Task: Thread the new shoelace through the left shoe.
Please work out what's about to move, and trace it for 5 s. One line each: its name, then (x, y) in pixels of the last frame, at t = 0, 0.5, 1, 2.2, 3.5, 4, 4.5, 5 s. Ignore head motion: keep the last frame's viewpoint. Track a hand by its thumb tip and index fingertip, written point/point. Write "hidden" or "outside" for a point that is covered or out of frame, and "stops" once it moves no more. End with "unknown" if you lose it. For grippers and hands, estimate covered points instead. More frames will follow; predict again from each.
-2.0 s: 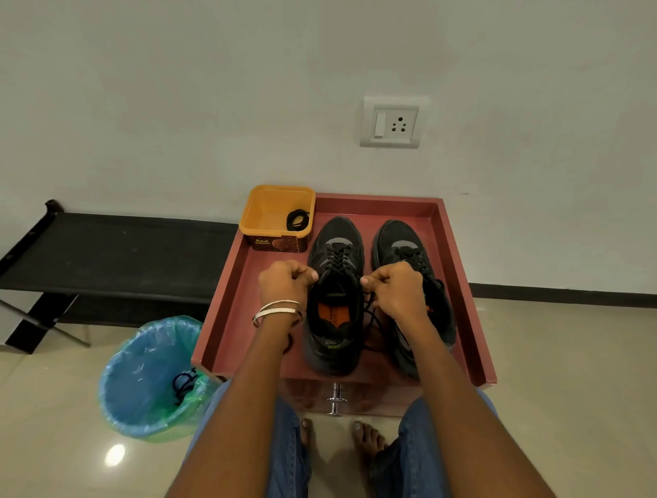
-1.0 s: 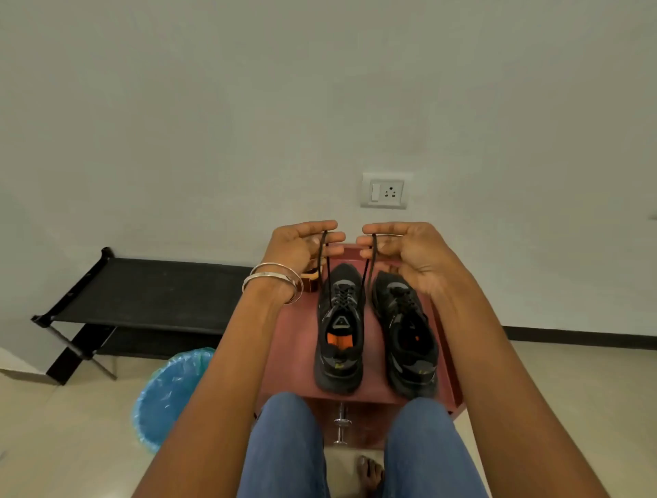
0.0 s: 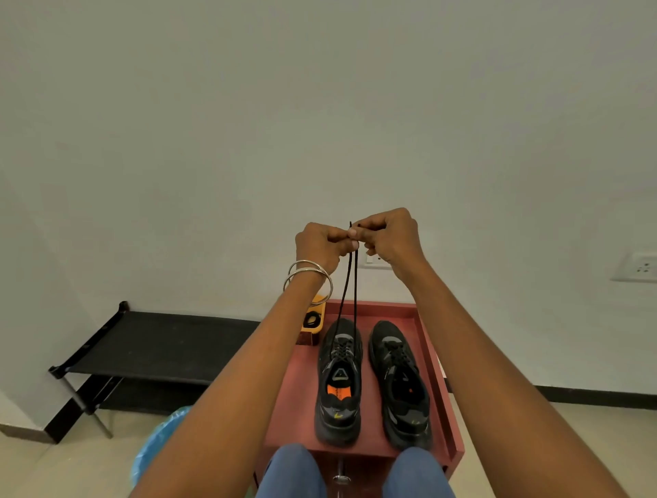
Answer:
black shoelace: (350, 285) (352, 283) (353, 285) (351, 284) (339, 308) (330, 324) (345, 332) (343, 363)
left hand: (354, 244)/(351, 235) (361, 238)/(359, 236) (354, 239)/(361, 236) (355, 244)/(365, 244) (342, 267)/(345, 264) (303, 319)/(312, 317) (334, 340)/(344, 336) (330, 370)/(333, 374)
right hand: (350, 230)/(354, 226) (353, 224)/(355, 223) (355, 222)/(359, 222) (358, 224)/(356, 221) (340, 311)/(334, 312) (346, 323)/(341, 321) (352, 314)/(347, 310) (360, 363)/(359, 358)

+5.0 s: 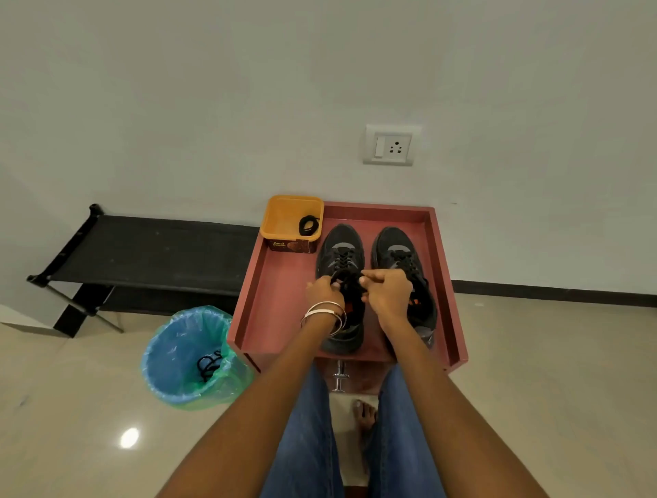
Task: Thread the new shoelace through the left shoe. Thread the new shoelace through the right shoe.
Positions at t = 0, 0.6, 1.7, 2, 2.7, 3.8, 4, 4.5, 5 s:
black shoelace: (404, 264) (404, 264) (404, 264) (404, 264) (404, 264) (400, 267) (406, 265) (454, 272) (404, 266)
left hand: (330, 283)/(333, 287) (334, 290)/(338, 290) (337, 296)/(325, 288) (335, 288)/(326, 283) (326, 298)/(312, 293) (384, 292)/(384, 266) (384, 290)/(388, 263) (392, 281)/(399, 272) (396, 271)/(387, 266)
right hand: (364, 278)/(363, 272) (356, 305)/(356, 299) (352, 287)/(345, 282) (349, 295)/(364, 287) (345, 302)/(350, 299) (410, 288)/(406, 275) (423, 273)/(421, 266) (505, 253)/(496, 249) (400, 286)/(409, 266)

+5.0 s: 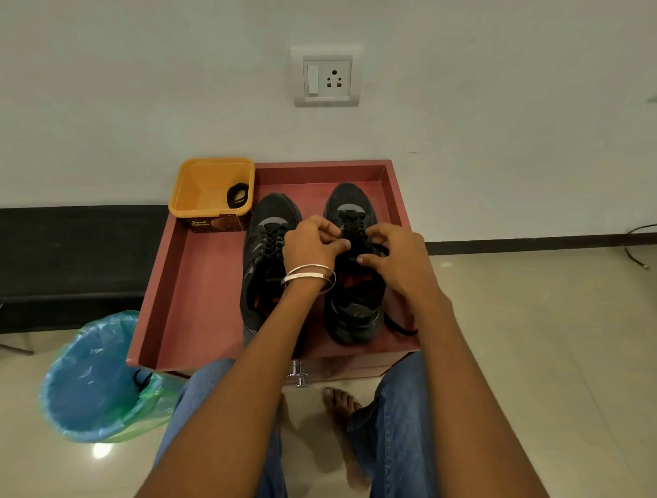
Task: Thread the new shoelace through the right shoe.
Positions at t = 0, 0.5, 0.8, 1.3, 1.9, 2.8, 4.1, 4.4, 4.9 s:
black shoelace: (357, 233) (363, 236) (362, 231) (349, 230) (358, 230) (350, 229) (329, 236) (341, 234) (348, 231)
left hand: (348, 241)/(336, 235) (345, 241)/(350, 231) (345, 253)/(347, 249) (324, 223)/(322, 231) (353, 230)/(347, 238) (331, 218)/(340, 217) (290, 181)/(299, 196) (316, 222)/(300, 228) (352, 273)/(321, 257)
right hand: (354, 260)/(364, 233) (364, 252)/(382, 234) (365, 258)/(383, 255) (369, 256)/(383, 264) (374, 262)/(379, 266) (376, 262)/(379, 265) (378, 263)/(382, 265) (378, 262)/(387, 265) (357, 241)/(361, 225)

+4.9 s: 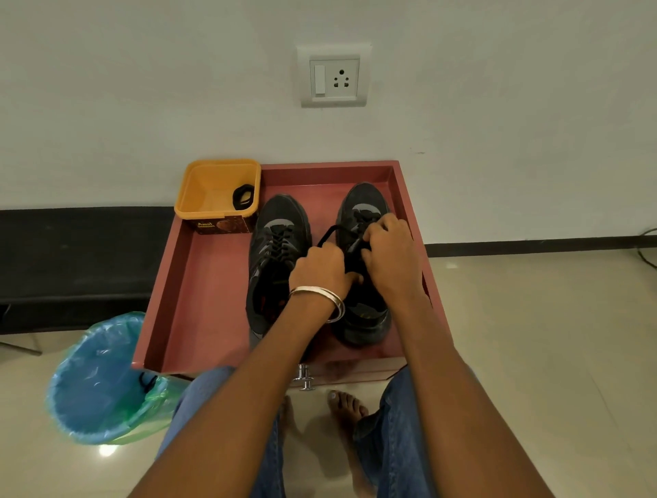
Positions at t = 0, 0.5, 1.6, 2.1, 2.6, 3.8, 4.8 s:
black shoelace: (355, 233) (371, 232) (370, 229) (366, 230) (364, 228) (355, 227) (364, 225)
left hand: (359, 276)/(328, 259) (361, 275)/(335, 271) (358, 271)/(337, 257) (350, 272)/(336, 254) (351, 267)/(331, 248) (351, 247)/(341, 230) (352, 255)/(352, 250)
right hand: (365, 243)/(369, 227) (403, 233)/(402, 230) (392, 215)/(390, 204) (384, 211)/(383, 216) (378, 213)/(380, 209) (358, 241)/(357, 237) (377, 256)/(383, 256)

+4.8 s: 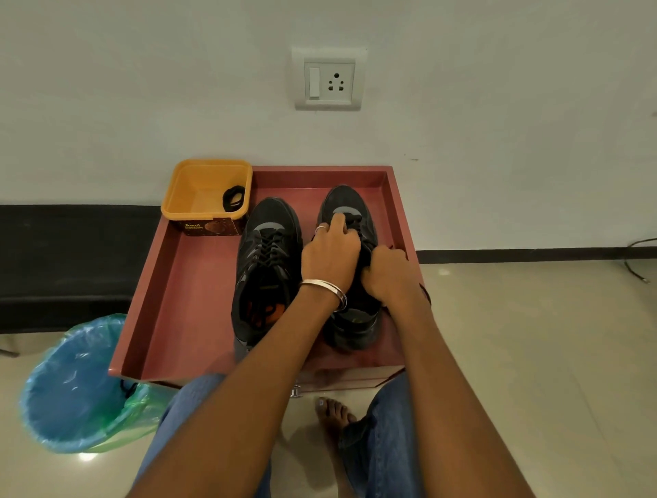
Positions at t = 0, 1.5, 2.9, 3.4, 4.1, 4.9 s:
black shoelace: (355, 230) (361, 231) (318, 219) (359, 231) (338, 232) (351, 232)
left hand: (342, 261)/(342, 255) (345, 242)/(339, 240) (283, 186)/(287, 184) (350, 241)/(348, 242) (308, 184)/(313, 192) (342, 224)/(354, 227)

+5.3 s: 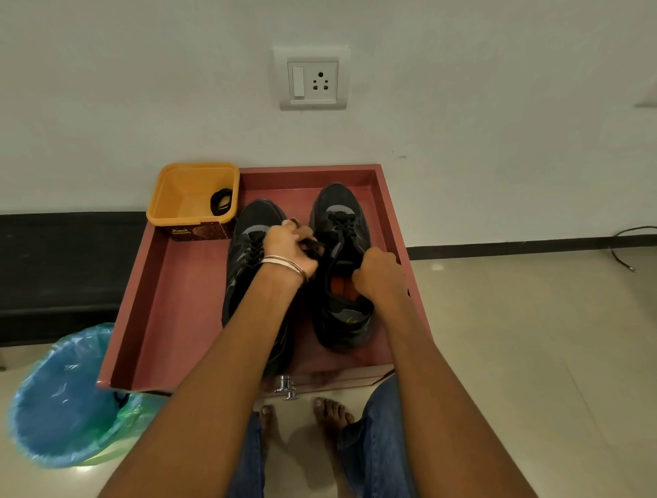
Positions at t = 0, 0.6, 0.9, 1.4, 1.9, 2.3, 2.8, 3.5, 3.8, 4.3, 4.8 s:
black shoelace: (325, 239) (333, 230) (334, 229) (339, 231) (332, 230) (333, 228) (341, 231) (354, 221) (333, 229) (341, 228) (335, 230)
left hand: (301, 232)/(298, 227) (330, 241)/(314, 233) (334, 266)/(312, 256) (327, 264)/(312, 260) (330, 264)/(314, 260) (328, 265)/(315, 261) stops
right hand: (358, 269)/(367, 264) (344, 243)/(343, 221) (347, 237)/(344, 225) (360, 226)/(358, 229) (342, 243)/(340, 232) (347, 229)/(350, 226) (371, 220)/(359, 213) (403, 186)/(392, 188) (346, 218)/(345, 217) (367, 210)/(355, 210) (343, 237)/(341, 228)

